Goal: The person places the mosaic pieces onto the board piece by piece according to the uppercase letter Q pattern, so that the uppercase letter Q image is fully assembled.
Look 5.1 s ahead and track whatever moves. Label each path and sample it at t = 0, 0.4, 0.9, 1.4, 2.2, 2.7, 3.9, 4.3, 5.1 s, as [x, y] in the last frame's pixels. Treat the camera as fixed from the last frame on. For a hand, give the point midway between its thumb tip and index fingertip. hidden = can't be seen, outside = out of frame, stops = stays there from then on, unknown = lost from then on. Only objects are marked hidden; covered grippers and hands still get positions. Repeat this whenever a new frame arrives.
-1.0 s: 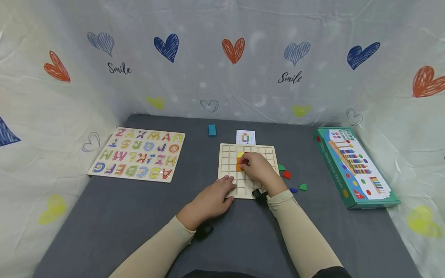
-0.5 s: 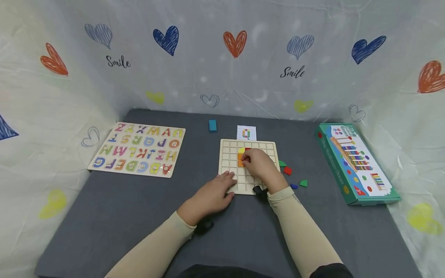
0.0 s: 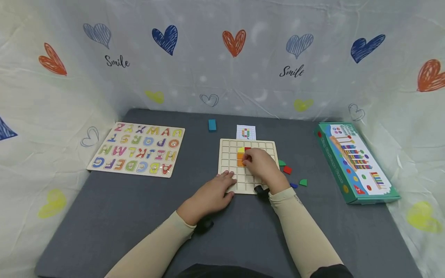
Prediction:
green quarter-circle mosaic piece: [282, 163] [281, 163] [281, 162] [281, 161] [261, 158] [240, 168] hidden [241, 169] [240, 169]
right hand: [243, 162] [270, 156] [282, 162] [279, 162] [262, 160] [239, 169] stops

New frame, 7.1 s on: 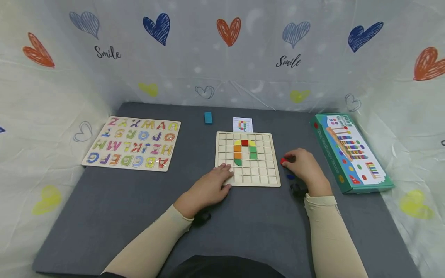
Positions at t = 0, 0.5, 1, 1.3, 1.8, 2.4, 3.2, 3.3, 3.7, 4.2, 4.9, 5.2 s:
red square mosaic piece: [283, 161] [283, 156] [247, 158] [246, 163] stops
green quarter-circle mosaic piece: [300, 174] [300, 174] [300, 174] [300, 174] [300, 174] [298, 173] [295, 173] [292, 171] [259, 162] [260, 163] [255, 163] [255, 164]
right hand: [282, 160] [281, 158] [248, 158] [245, 162] [244, 162] [283, 159] [295, 173] [292, 169] [262, 160] [257, 161] [254, 163] [254, 164]

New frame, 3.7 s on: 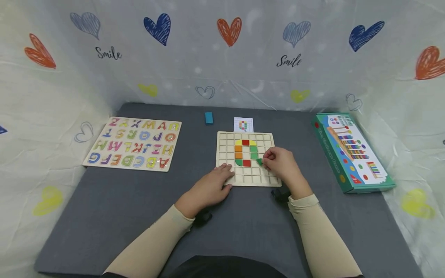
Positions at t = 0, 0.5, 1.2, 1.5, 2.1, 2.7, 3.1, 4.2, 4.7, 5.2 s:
small blue mosaic piece: hidden hidden hidden hidden hidden hidden hidden [289, 171] [256, 169] hidden
right hand: [263, 160] [258, 161] [255, 163] [254, 164] [253, 166] [253, 164] [263, 159] [288, 174] [256, 173] unknown

